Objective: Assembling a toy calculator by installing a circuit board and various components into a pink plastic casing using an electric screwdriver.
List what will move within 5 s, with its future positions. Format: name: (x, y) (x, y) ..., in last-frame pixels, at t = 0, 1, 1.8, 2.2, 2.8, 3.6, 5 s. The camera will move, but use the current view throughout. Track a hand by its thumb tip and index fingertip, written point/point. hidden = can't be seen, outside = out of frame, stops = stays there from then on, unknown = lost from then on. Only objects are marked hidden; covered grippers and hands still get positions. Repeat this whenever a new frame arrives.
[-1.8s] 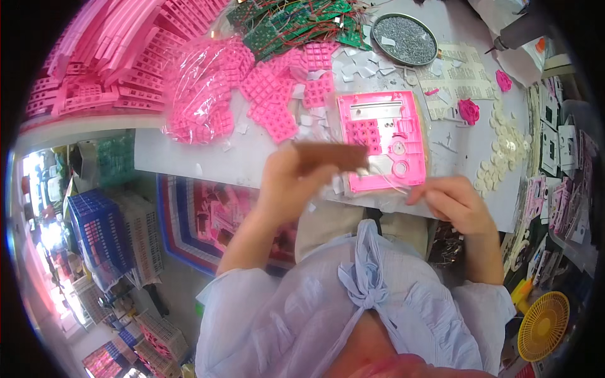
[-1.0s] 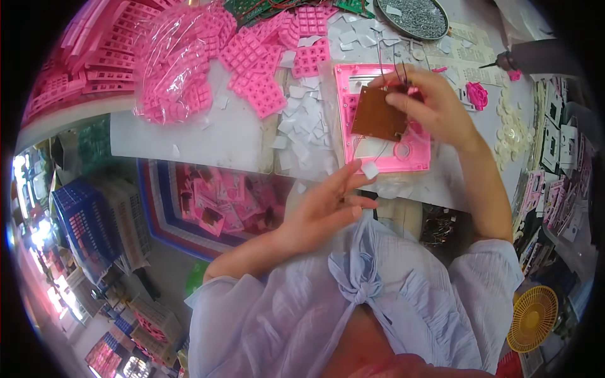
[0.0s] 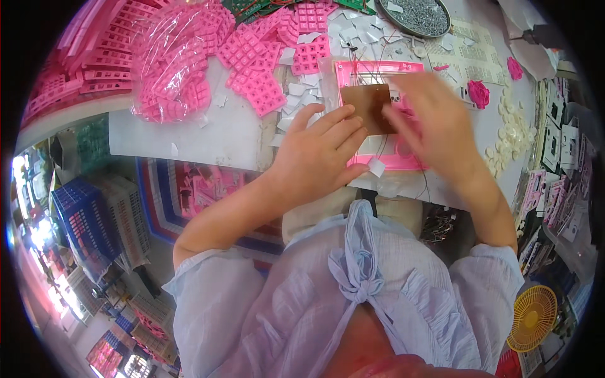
brown circuit board with wires: (367, 108) (369, 109) (364, 105) (363, 109) (361, 110) (379, 109) (371, 109)
left hand: (360, 166)/(362, 134) (346, 170)/(359, 140) (350, 164)/(360, 136) (424, 10)/(421, 2) outside (371, 130)/(369, 123) (371, 145)/(360, 145)
right hand: (388, 113)/(387, 77) (381, 134)/(379, 99) (385, 149)/(374, 117) (381, 148)/(372, 116) (380, 149)/(368, 117) unknown

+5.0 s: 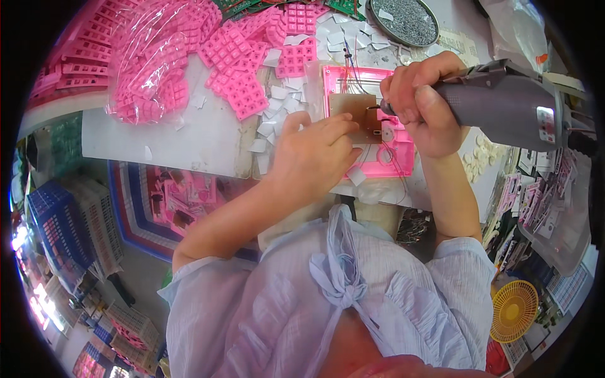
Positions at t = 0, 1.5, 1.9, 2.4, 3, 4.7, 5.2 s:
gray electric screwdriver: (492, 104) (480, 157) (467, 168) (494, 179) (463, 90) hidden (480, 45)
left hand: (353, 152)/(341, 152) (405, 3)/(402, 1) (369, 75)/(368, 69) (345, 151)/(344, 147) (336, 186)/(320, 178) (350, 156)/(351, 147) (341, 159)/(345, 150)
right hand: (419, 94)/(422, 85) (409, 158)/(409, 135) (373, 165)/(385, 145) (448, 200)/(428, 145) (376, 90)/(372, 81) (369, 149)/(368, 145) (368, 144)/(367, 143)

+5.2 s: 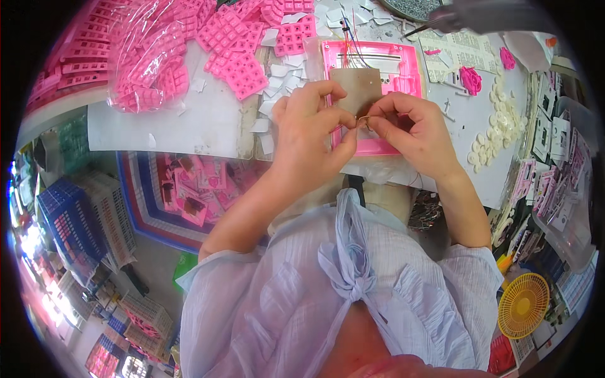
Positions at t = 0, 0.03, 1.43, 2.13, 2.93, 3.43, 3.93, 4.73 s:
left hand: (347, 137)/(349, 127) (347, 138)/(349, 127) (348, 140)/(349, 132) (357, 133)/(359, 122) (351, 124)/(357, 113) (349, 127)/(355, 113) (314, 151)/(311, 147) (365, 134)/(372, 122)
right hand: (373, 121)/(373, 120) (373, 121)/(373, 120) (371, 124)/(371, 122) (374, 136)/(374, 121) (364, 144)/(365, 134) (372, 152)/(362, 138) (360, 157)/(353, 128) (390, 135)/(386, 116)

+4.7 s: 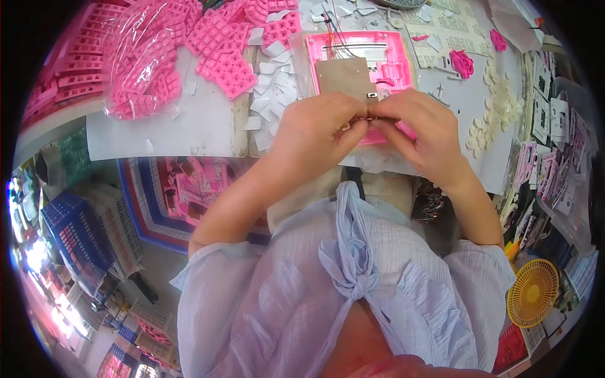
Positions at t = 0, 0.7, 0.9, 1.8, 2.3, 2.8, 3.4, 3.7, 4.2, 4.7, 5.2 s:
left hand: (356, 124)/(363, 110) (337, 120)/(345, 105) (350, 125)/(356, 108) (374, 144)/(388, 130) (331, 37)/(317, 33) (336, 38)/(333, 31) (345, 46)/(343, 42) (355, 52)/(352, 48) (366, 71)/(365, 69) (357, 58)/(356, 51) (356, 55)/(356, 50)
right hand: (382, 123)/(375, 103) (400, 142)/(404, 134) (403, 141)/(403, 129) (372, 55)/(378, 50) (359, 67)/(365, 61) (352, 116)/(335, 96) (384, 54)/(385, 49) (385, 98)/(384, 91) (381, 96)/(383, 87) (390, 83)/(388, 73) (387, 71)/(388, 65)

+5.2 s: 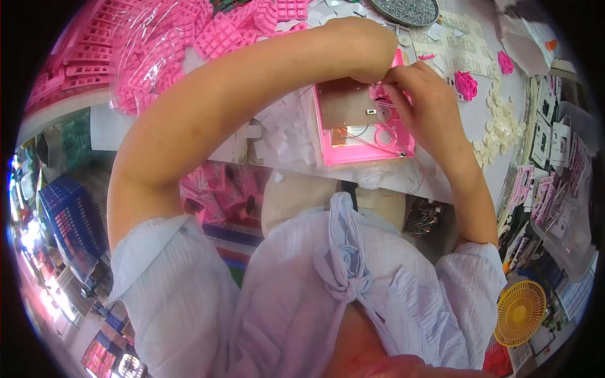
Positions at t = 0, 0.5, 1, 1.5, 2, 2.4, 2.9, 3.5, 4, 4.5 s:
left hand: (360, 69)/(361, 64) (360, 70)/(357, 69) (362, 73)/(358, 70) (362, 75)/(359, 72) (372, 73)/(371, 63) (332, 53)/(314, 44) (327, 51)/(318, 21) (349, 77)/(348, 72) (344, 85)/(345, 78) (320, 71)/(321, 64)
right hand: (389, 89)/(391, 83) (388, 93)/(382, 83) (390, 106)/(380, 92) (393, 114)/(381, 94) (387, 111)/(377, 85) (395, 91)/(388, 73) (335, 48)/(333, 41) (373, 79)/(363, 52) outside (370, 126)/(345, 97)

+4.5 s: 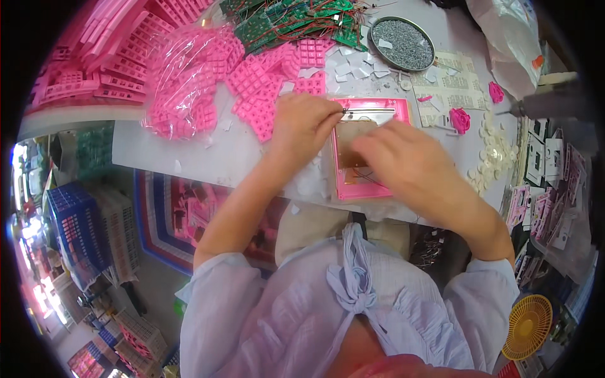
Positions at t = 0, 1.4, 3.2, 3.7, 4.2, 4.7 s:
gray electric screwdriver: (553, 105) hidden (562, 111) (518, 80) (519, 95) (514, 171)
left hand: (335, 116)/(336, 110) (348, 132)/(349, 126) (394, 49)/(385, 48) (408, 40)/(402, 39) (419, 68)/(410, 62) (382, 156)/(379, 150)
right hand: (377, 163)/(358, 139) (383, 151)/(375, 123) (571, 113)/(567, 98) (503, 71)/(495, 37) (495, 91)/(487, 43) (474, 173)/(473, 91)

